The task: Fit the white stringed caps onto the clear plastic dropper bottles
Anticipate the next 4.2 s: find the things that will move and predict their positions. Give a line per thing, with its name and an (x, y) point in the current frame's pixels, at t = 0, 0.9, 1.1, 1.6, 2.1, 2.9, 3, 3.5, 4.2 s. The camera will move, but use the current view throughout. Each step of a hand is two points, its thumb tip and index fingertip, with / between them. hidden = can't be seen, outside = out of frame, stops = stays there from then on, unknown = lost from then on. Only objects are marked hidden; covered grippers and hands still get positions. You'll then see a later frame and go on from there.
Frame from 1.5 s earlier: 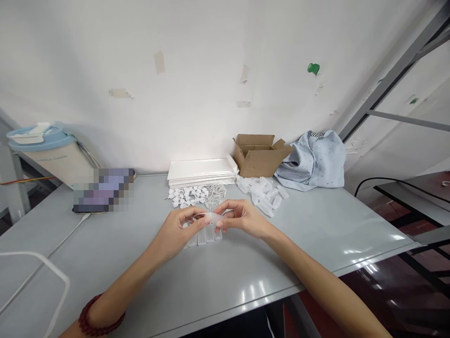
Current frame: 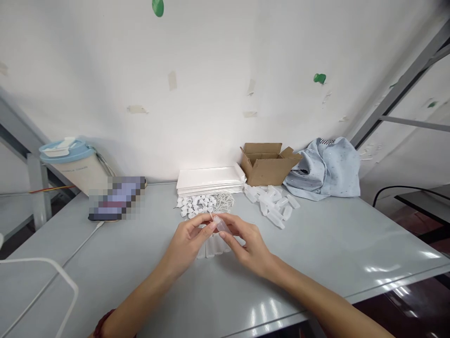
clear plastic dropper bottle: (221, 225) (228, 225) (236, 235) (235, 238) stops
white stringed cap: (214, 218) (223, 215) (231, 223) (229, 227) stops
white stringed cap: hidden hidden hidden hidden hidden (216, 197) (213, 194) (186, 202) (212, 182)
left hand: (217, 221)/(225, 220) (227, 232)/(229, 215) (234, 243)/(236, 224) (233, 247)/(236, 229) (235, 248)/(236, 231) (224, 198)/(224, 204) (222, 193)/(220, 199) (197, 200)/(197, 202) (218, 179)/(217, 184)
right hand: (222, 235)/(213, 216) (227, 217)/(227, 217) (245, 199)/(242, 209) (250, 199)/(247, 204) (251, 199)/(248, 204) (257, 194)/(252, 189) (252, 196)/(249, 189) (257, 195)/(247, 194) (249, 197)/(244, 188)

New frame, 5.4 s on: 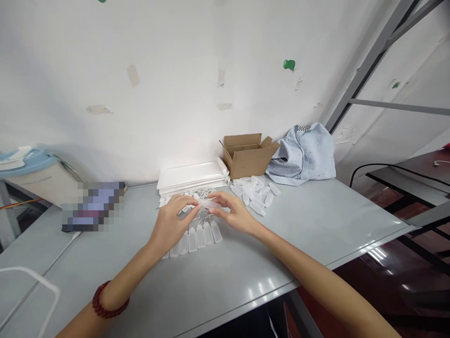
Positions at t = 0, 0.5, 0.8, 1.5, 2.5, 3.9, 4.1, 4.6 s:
clear plastic dropper bottle: (210, 204) (201, 215) (200, 217) (198, 217) (206, 210) (221, 227) (220, 227) (219, 232)
white stringed cap: (200, 203) (195, 213) (195, 215) (198, 208) (206, 202) (218, 218) stops
left hand: (199, 206)/(199, 208) (193, 218)/(195, 220) (196, 215)/(196, 214) (196, 221)/(196, 212) (211, 219)/(210, 204) (225, 239)/(222, 224) (224, 237)/(221, 224) (214, 226)/(208, 210)
right hand: (210, 210)/(206, 199) (205, 221)/(197, 211) (205, 223)/(194, 212) (203, 217)/(194, 214) (209, 215)/(205, 207) (228, 222)/(221, 224) (228, 223)/(222, 226) (233, 213)/(228, 218)

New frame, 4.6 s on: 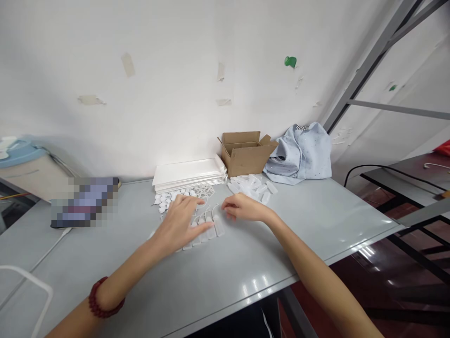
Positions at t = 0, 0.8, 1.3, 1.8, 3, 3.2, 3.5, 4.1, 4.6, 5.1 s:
clear plastic dropper bottle: hidden (234, 188) (232, 188) (200, 217) (200, 217) (200, 216) (198, 213) (205, 214) (225, 223) (225, 223)
white stringed cap: hidden (192, 195) (168, 202) (191, 214) (195, 212) (196, 211) (193, 208) (204, 205) (222, 214) (222, 214)
left hand: (211, 223)/(205, 207) (195, 196)/(197, 199) (174, 200)/(176, 201) (185, 215)/(189, 215) (192, 224)/(198, 214) (191, 226)/(199, 215) (189, 222)/(196, 217) (210, 224)/(209, 206) (229, 230)/(227, 219) (225, 230)/(224, 219)
right hand: (230, 210)/(225, 216) (239, 189)/(235, 188) (234, 192)/(230, 189) (203, 223)/(200, 209) (203, 224)/(198, 211) (203, 223)/(200, 209) (203, 222)/(200, 208) (208, 216)/(204, 208) (232, 214)/(227, 221) (230, 216)/(224, 219)

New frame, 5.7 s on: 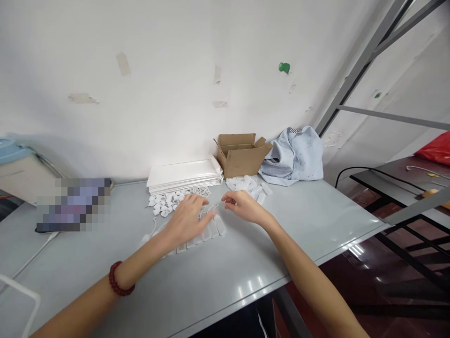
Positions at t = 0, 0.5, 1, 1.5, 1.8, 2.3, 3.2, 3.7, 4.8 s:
clear plastic dropper bottle: hidden (238, 193) (240, 188) (231, 184) (210, 207) (206, 216) (202, 222) stops
white stringed cap: hidden (199, 193) (188, 195) (190, 213) (193, 213) (195, 217) (196, 218) (195, 221) (195, 222)
left hand: (212, 212)/(209, 207) (200, 199)/(203, 200) (193, 195)/(192, 195) (193, 213)/(191, 213) (191, 211)/(192, 213) (194, 213)/(195, 216) (196, 220)/(205, 218) (200, 224)/(207, 222) (200, 224)/(207, 217)
right hand: (228, 205)/(221, 203) (243, 190)/(233, 189) (242, 189)/(240, 185) (232, 189)/(231, 180) (213, 209)/(214, 203) (208, 221)/(209, 213) (205, 225)/(204, 217) stops

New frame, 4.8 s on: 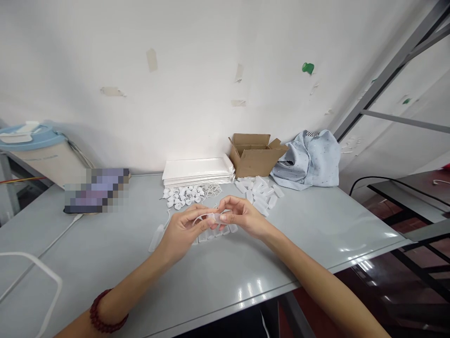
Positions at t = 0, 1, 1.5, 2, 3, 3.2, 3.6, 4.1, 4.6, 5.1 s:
clear plastic dropper bottle: (217, 218) (216, 209) (230, 210) (242, 217) (238, 223) stops
clear plastic dropper bottle: hidden hidden hidden hidden hidden hidden hidden (260, 207) (258, 208) (241, 191)
white stringed cap: (210, 217) (213, 201) (226, 198) (237, 208) (235, 212) stops
white stringed cap: hidden hidden hidden hidden hidden hidden hidden (205, 190) (197, 180) (204, 188)
left hand: (216, 219)/(221, 213) (214, 218)/(211, 203) (230, 217)/(231, 199) (244, 222)/(239, 214) (240, 228)/(237, 222) (241, 229)/(238, 221) (212, 194)/(211, 201) (205, 195)/(205, 204) (199, 179)/(200, 183) (207, 188)/(205, 192)
right hand: (222, 218)/(220, 211) (217, 210)/(210, 207) (230, 199)/(222, 200) (242, 206)/(241, 213) (242, 215)/(239, 219) (242, 215)/(240, 219) (247, 205)/(245, 211) (257, 198)/(258, 199) (256, 211)/(259, 207) (245, 192)/(247, 190)

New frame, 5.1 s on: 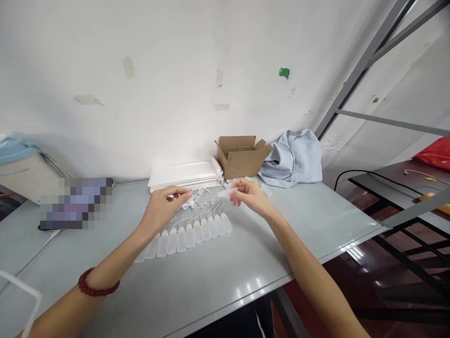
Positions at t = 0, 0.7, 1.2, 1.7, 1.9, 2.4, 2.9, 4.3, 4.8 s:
clear plastic dropper bottle: (227, 193) (212, 207) (212, 206) (209, 214) (210, 216) (210, 219) (205, 212) (230, 221) (230, 223)
white stringed cap: (189, 193) (191, 213) (193, 213) (197, 217) (198, 219) (198, 220) (201, 215) hidden hidden
left hand: (192, 193)/(191, 197) (188, 214)/(188, 219) (188, 214)/(188, 218) (196, 219)/(197, 223) (197, 220)/(199, 222) (198, 219)/(198, 227) (197, 220)/(199, 225) (233, 228)/(232, 216) (233, 229)/(233, 216)
right hand: (231, 194)/(233, 192) (215, 209)/(217, 205) (215, 209)/(218, 203) (211, 216)/(213, 211) (211, 219)/(212, 215) (204, 227)/(202, 219) (206, 214)/(200, 210) (239, 191)/(238, 194) (238, 193)/(238, 195)

